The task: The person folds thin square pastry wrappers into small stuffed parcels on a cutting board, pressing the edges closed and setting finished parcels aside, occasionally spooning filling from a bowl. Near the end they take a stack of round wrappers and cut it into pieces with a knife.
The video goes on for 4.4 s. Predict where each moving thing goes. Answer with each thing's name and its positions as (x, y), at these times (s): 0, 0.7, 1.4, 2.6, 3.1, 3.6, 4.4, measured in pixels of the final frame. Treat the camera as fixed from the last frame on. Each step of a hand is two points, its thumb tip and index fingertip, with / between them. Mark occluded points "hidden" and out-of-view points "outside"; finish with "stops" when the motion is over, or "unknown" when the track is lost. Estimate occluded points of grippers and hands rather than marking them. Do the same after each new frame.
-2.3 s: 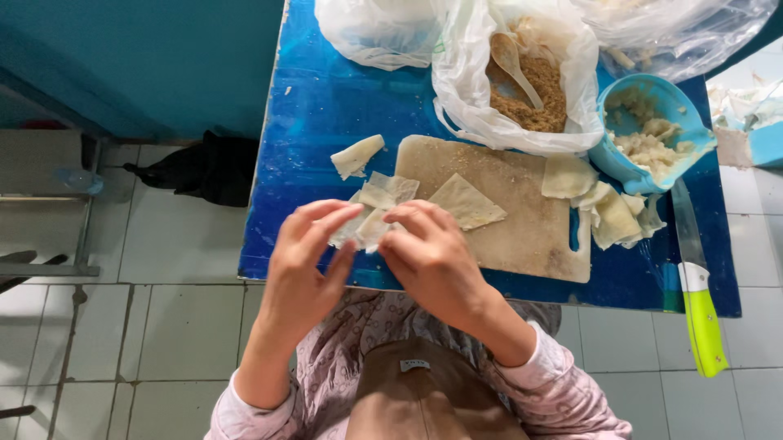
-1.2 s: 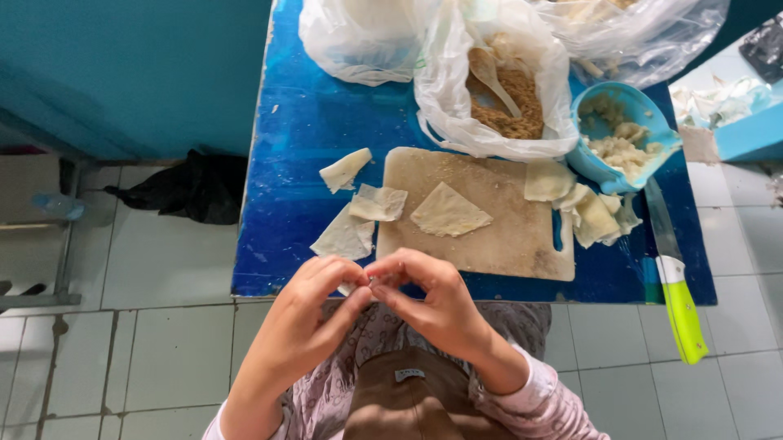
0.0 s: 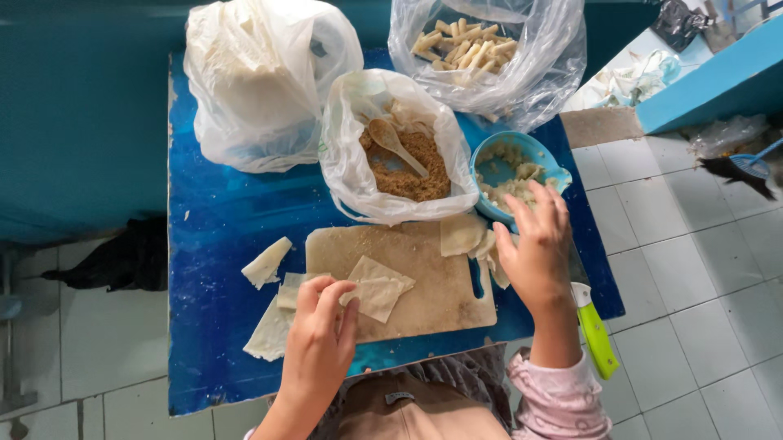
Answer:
small wooden spoon: (394, 143) (394, 143) (394, 143) (384, 139) (394, 153) (390, 155) (405, 284)
left hand: (356, 306)/(350, 288) (356, 300)/(344, 290) (351, 290)/(340, 274) (350, 293)/(337, 289) (356, 295)/(346, 291) (350, 293)/(341, 286) (345, 303)/(336, 278)
right hand: (499, 226)/(507, 199) (482, 204)/(490, 196) (399, 276)/(357, 253) (405, 157)/(402, 137) (419, 155)/(417, 117) (415, 144)/(420, 115) (437, 283)/(441, 250)

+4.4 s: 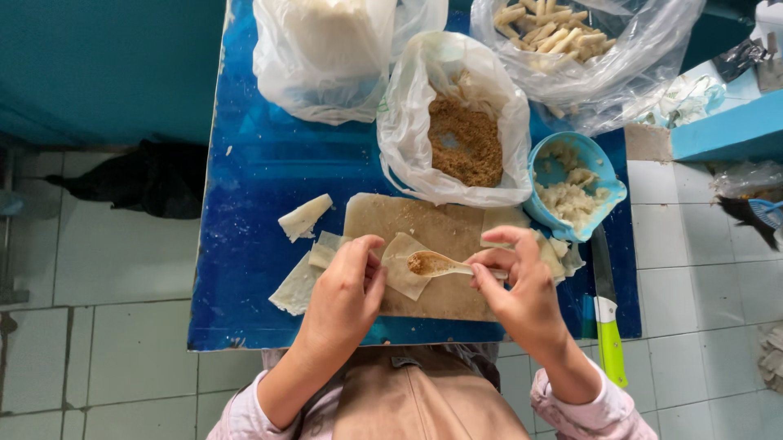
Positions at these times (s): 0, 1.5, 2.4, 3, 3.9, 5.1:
small wooden spoon: (440, 264) (476, 154) stops
left hand: (381, 271)/(378, 243) (404, 275)/(398, 272) (402, 276)/(403, 258) (394, 288)/(410, 263) (407, 274)/(399, 271) (391, 281)/(397, 270)
right hand: (476, 270)/(489, 238) (445, 268)/(471, 211) (420, 271)/(448, 214) (438, 289)/(447, 247) (426, 276)/(444, 222) (421, 272)/(422, 224)

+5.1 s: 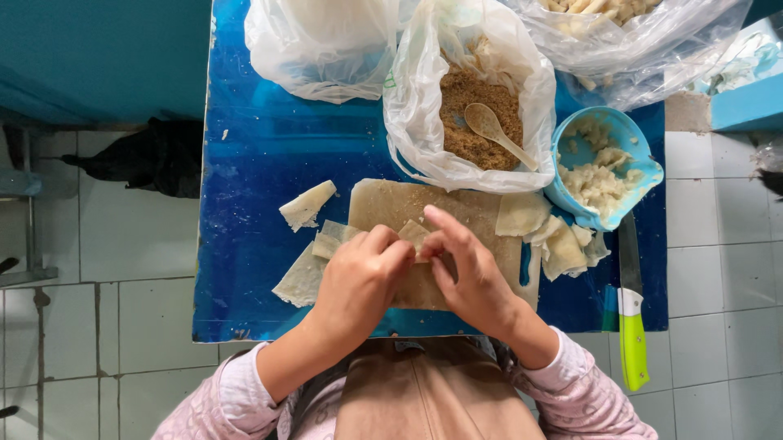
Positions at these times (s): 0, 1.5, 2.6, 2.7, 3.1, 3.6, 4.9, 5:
square pastry wrapper: (415, 240) (410, 262) (411, 249) (401, 248) hidden hidden hidden hidden
curled triangular pastry wrapper: (306, 205) (306, 205) (306, 205) (306, 205) (306, 205) (306, 205) (350, 183) (352, 179)
ragged pastry wrapper piece: (334, 240) (334, 240) (334, 240) (334, 240) (334, 240) (334, 240) (290, 188) (303, 199)
left hand: (398, 268)/(405, 257) (393, 296)/(400, 261) (401, 262)/(398, 214) (392, 254)/(381, 204) (322, 247)/(294, 206) (295, 244)/(295, 215) (291, 190)/(292, 183) (298, 194)/(288, 171)
right hand: (431, 259)/(431, 209) (425, 286)/(421, 269) (421, 263)/(426, 233) (412, 252)/(413, 221) (551, 14)/outside (349, 255)/(307, 210) (359, 199)/(350, 122) (361, 182)/(355, 110)

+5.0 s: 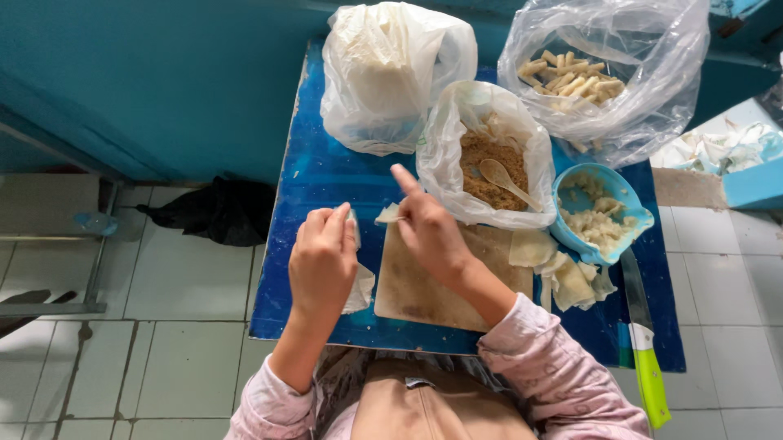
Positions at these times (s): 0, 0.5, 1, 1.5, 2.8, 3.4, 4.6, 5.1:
curled triangular pastry wrapper: (389, 215) (418, 240) (465, 273) (447, 281) (470, 282) (462, 285) (478, 282) (449, 273)
left hand: (349, 220)/(343, 202) (405, 263)/(421, 253) (426, 282)/(426, 258) (435, 280)/(452, 263) (448, 289)/(456, 278) (444, 286)/(443, 277) (448, 293)/(451, 281) (434, 281)/(435, 260)
right hand: (396, 220)/(396, 161) (438, 281)/(462, 219) (477, 277)/(516, 223) (470, 283)/(506, 219) (482, 291)/(479, 225) (476, 298)/(487, 232) (483, 281)/(510, 227) (455, 275)/(484, 228)

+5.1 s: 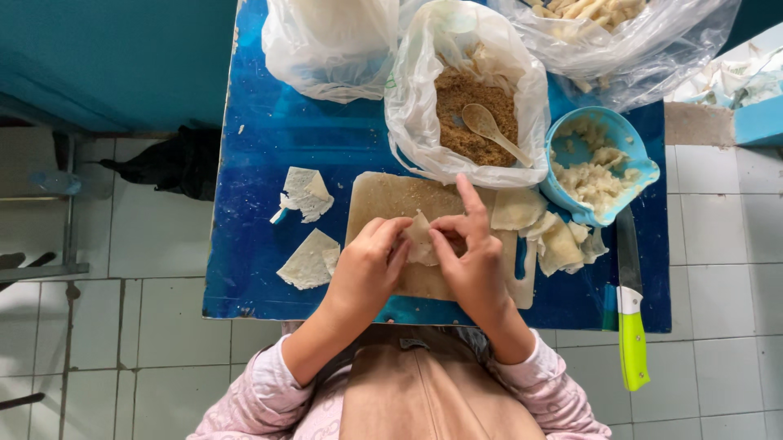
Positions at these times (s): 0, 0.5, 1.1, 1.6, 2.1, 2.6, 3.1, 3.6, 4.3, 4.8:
ragged pastry wrapper piece: (306, 194) (312, 194) (403, 258) (414, 241) (422, 279) (423, 272) (422, 274) (421, 269) (420, 262) (420, 262)
left hand: (410, 242)/(411, 219) (307, 176)/(310, 146) (407, 248)/(411, 226) (394, 233)/(392, 230) (417, 280)/(429, 267) (409, 259)/(405, 255) (415, 261)/(422, 250) (428, 257)/(420, 253) (418, 253)/(419, 248) (395, 251)/(396, 243)
right hand: (435, 233)/(466, 180) (443, 230)/(476, 180) (406, 259)/(440, 172) (430, 250)/(465, 184) (437, 268)/(447, 203) (439, 272)/(475, 215) (426, 295)/(438, 250) (440, 321)/(442, 298) (559, 234)/(585, 204) (582, 222)/(596, 205)

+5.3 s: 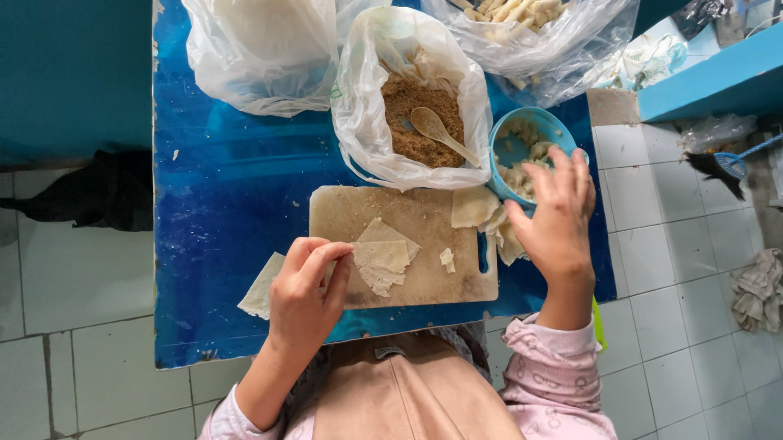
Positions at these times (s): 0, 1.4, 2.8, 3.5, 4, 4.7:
small wooden spoon: (438, 131) (438, 131) (440, 120) (434, 133) (403, 258) (429, 181)
left hand: (348, 258)/(347, 249) (358, 272)/(365, 245) (361, 250)/(342, 252) (358, 253)/(348, 253) (364, 255)/(357, 258) (365, 253)/(362, 252)
right hand: (513, 204)/(525, 174) (429, 234)/(386, 205) (460, 132)/(463, 128) (477, 136)/(474, 134) (448, 267)/(446, 260) (465, 213)/(461, 200)

